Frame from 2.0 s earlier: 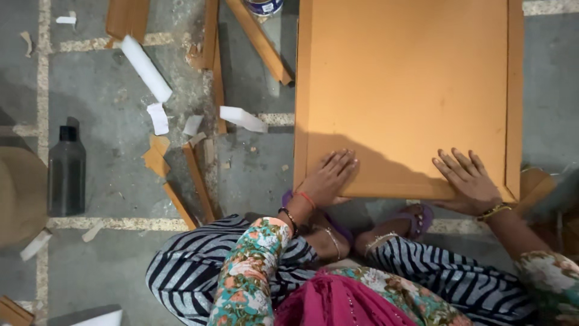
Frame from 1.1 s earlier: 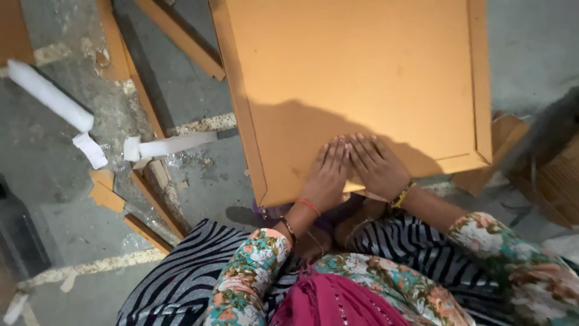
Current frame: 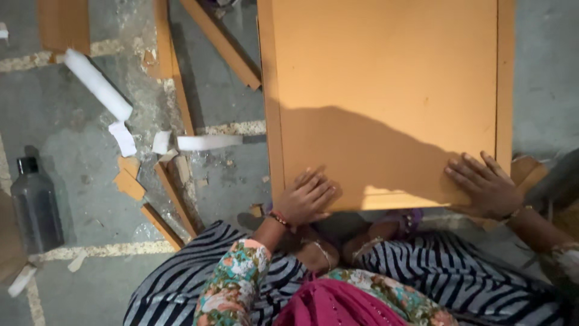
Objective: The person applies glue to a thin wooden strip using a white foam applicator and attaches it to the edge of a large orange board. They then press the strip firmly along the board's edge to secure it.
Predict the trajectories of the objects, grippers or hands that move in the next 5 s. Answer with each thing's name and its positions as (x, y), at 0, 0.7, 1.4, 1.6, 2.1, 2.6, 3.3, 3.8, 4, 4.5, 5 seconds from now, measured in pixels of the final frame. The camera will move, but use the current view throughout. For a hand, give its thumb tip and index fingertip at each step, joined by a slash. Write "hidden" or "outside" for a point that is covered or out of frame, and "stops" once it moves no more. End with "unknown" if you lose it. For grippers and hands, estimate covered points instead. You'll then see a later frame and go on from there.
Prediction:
left hand: (329, 216)/(332, 189) (344, 212)/(355, 182) (367, 195)/(368, 164) (370, 200)/(373, 168) (339, 220)/(345, 190) (341, 215)/(345, 186) (345, 221)/(353, 191) (363, 219)/(368, 178) (361, 219)/(360, 178) (378, 220)/(372, 174) (351, 221)/(350, 180)
right hand: (449, 207)/(448, 169) (413, 209)/(412, 168) (384, 194)/(373, 163) (385, 210)/(378, 169) (439, 218)/(431, 178) (445, 209)/(434, 169) (402, 224)/(398, 179) (381, 209)/(373, 177) (380, 206)/(369, 179) (394, 206)/(384, 177) (472, 218)/(466, 172)

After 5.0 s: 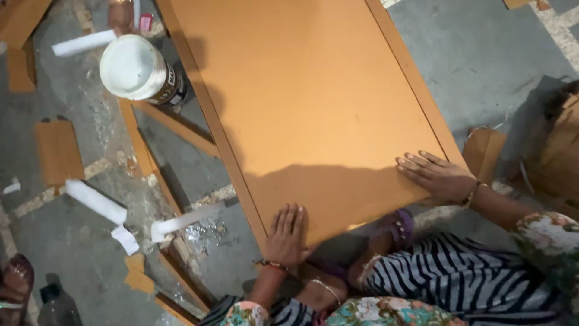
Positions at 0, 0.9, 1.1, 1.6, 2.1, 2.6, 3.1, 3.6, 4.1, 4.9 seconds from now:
white foam applicator strip: (188, 218) (188, 218) (188, 218) (188, 218) (188, 218) (188, 218) (188, 218) (188, 218) (188, 218) (188, 194)
small brown cardboard piece: (247, 267) (247, 267) (247, 267) (247, 267) (247, 267) (247, 267) (247, 267) (247, 267) (247, 267) (234, 251)
left hand: (315, 245)/(299, 207) (319, 249)/(294, 212) (319, 233)/(303, 201) (320, 222)/(304, 198) (302, 236)/(294, 207) (290, 237)/(288, 213) (292, 242)/(289, 214) (333, 207)/(327, 188) (294, 232)/(295, 219) (227, 253)/(223, 252)
right hand: (423, 206)/(400, 166) (363, 233)/(350, 184) (329, 244)/(311, 200) (322, 235)/(307, 197) (360, 215)/(338, 198) (401, 203)/(378, 179) (400, 196)/(376, 178) (342, 213)/(327, 186) (350, 216)/(334, 180) (197, 202)/(202, 188)

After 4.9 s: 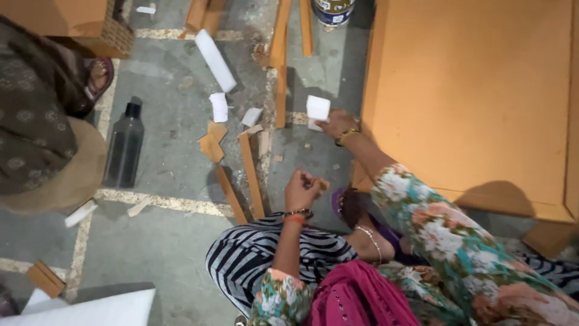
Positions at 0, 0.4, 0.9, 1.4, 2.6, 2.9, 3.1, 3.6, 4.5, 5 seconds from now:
white foam applicator strip: (318, 110) (415, 138) (458, 200) (467, 204) (476, 222) (469, 228) (465, 236) (471, 251) (306, 158) (314, 192)
small brown cardboard piece: (323, 184) (330, 163) (363, 175) (369, 181) (374, 179) (370, 178) (371, 182) (361, 177) (304, 152) (375, 180)
left hand: (316, 181)/(311, 179) (324, 165)/(328, 156) (363, 178)/(366, 162) (385, 189)/(376, 166) (389, 191)/(384, 168) (385, 195)/(378, 168) (382, 200)/(377, 171) (367, 192)/(363, 166) (308, 152)/(305, 151) (376, 188)/(372, 176)
right hand: (314, 124)/(321, 115) (391, 145)/(388, 136) (408, 194)/(415, 176) (419, 197)/(425, 179) (409, 202)/(416, 187) (407, 201)/(413, 188) (406, 209)/(412, 195) (425, 197)/(424, 183) (308, 154)/(307, 144) (386, 193)/(382, 176)

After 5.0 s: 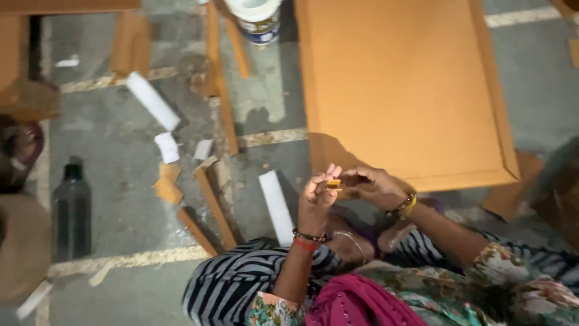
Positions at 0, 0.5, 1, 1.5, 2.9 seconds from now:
white foam applicator strip: (277, 208) (277, 208) (282, 201) (277, 189) (322, 184)
small brown cardboard piece: (333, 184) (451, 206) (421, 189) (430, 187) (426, 190)
left hand: (335, 191)/(330, 179) (411, 204)/(409, 177) (305, 175)/(288, 163) (286, 203)/(270, 201) (420, 189)/(427, 164)
right hand: (348, 192)/(341, 176) (450, 211)/(451, 204) (422, 196)/(423, 189) (428, 190)/(427, 182) (432, 183)/(426, 179)

